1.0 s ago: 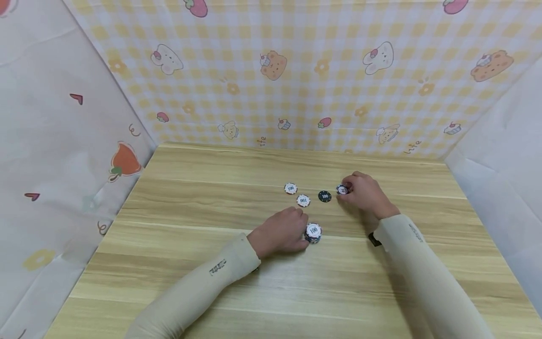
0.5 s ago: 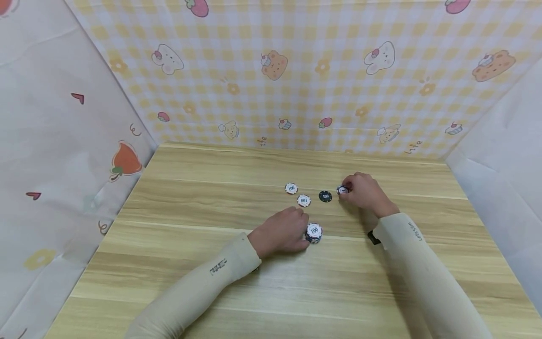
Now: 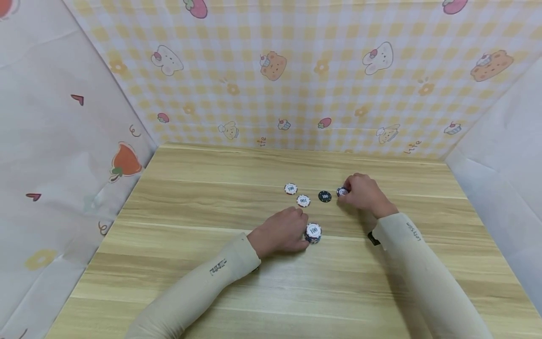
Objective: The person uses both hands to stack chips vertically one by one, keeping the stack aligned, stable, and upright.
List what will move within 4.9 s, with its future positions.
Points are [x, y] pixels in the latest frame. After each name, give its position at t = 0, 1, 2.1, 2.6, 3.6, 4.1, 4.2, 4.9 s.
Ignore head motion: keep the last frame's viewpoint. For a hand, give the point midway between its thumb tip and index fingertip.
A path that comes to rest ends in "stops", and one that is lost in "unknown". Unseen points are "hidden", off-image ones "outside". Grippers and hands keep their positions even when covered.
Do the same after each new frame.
blue-rimmed poker chip: [343, 192] [342, 197] [331, 211] [325, 219] [316, 230] stops
right hand: [341, 196] [339, 201] [329, 213] [322, 222] [312, 232] [311, 233] [311, 233] [320, 215]

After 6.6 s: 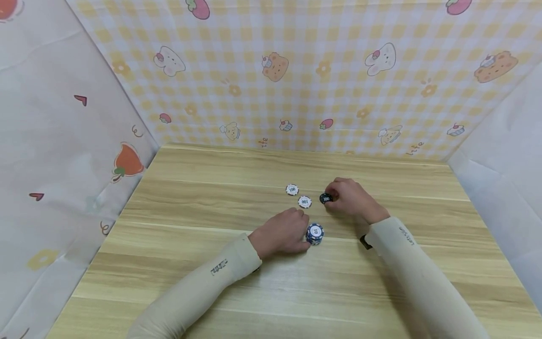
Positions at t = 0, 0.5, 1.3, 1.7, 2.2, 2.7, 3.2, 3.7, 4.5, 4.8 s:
black poker chip: [326, 199] [327, 201] [329, 204] [328, 207] [326, 210] [325, 214] [320, 221] [317, 229] stops
left hand: [301, 238] [301, 238] [301, 238] [300, 238] [301, 238] [301, 239] [301, 238] [301, 239] [298, 238] [293, 226]
right hand: [324, 200] [326, 202] [326, 205] [326, 208] [324, 212] [322, 216] [317, 224] [315, 232] stops

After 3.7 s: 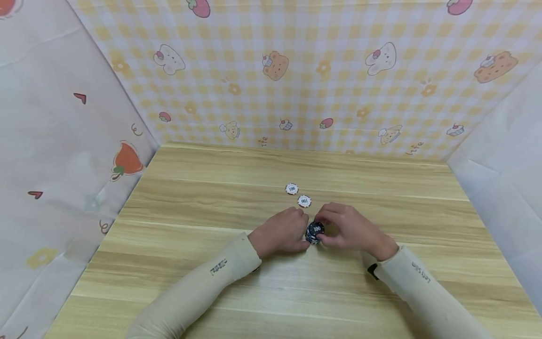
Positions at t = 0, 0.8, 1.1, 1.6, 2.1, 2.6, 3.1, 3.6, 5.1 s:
white 100 poker chip: [305, 201] [305, 201] [305, 201] [305, 201] [305, 201] [304, 205] [300, 209] [297, 212] [299, 217]
left hand: [301, 238] [298, 237] [293, 226] [293, 204] [298, 203] [298, 210] [293, 214] [290, 216] [292, 220]

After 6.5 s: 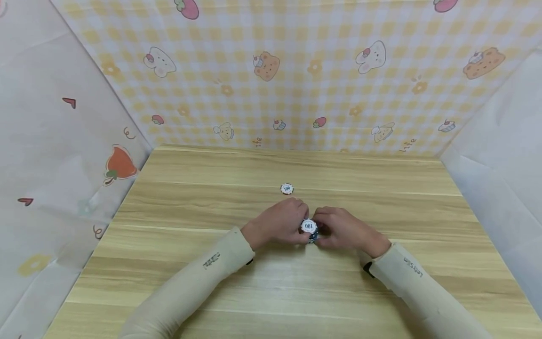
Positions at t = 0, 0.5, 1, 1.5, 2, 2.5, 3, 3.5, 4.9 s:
white 100 poker chip: [287, 188] [287, 188] [287, 188] [287, 188] [288, 188] [288, 193] [287, 198] [288, 202] [305, 224]
left hand: [303, 229] [305, 231] [293, 212] [279, 195] [283, 191] [281, 199] [280, 204] [281, 207] [300, 228]

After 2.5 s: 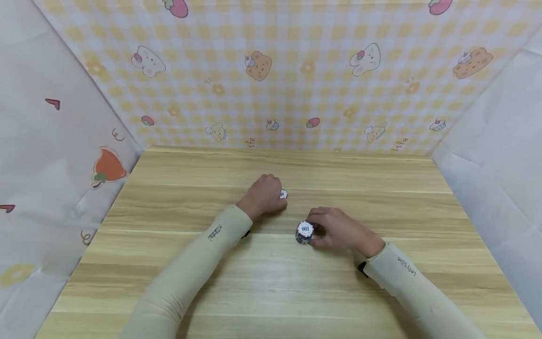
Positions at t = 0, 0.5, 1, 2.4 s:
white 100 poker chip: [282, 194] [281, 199] [282, 203] [299, 225]
left hand: [274, 200] [274, 205] [275, 208] [294, 229]

